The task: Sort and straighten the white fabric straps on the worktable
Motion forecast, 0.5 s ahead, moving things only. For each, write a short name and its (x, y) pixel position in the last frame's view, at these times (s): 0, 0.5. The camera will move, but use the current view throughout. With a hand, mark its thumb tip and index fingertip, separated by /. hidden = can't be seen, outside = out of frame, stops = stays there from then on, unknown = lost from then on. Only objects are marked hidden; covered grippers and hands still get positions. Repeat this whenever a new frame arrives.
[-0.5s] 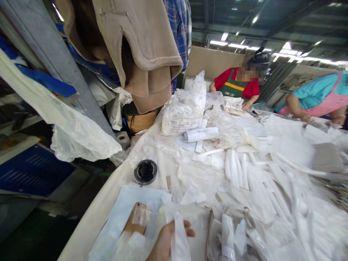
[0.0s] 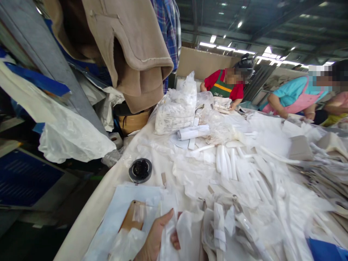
left hand: (172, 210)/(180, 221) (181, 228)/outside

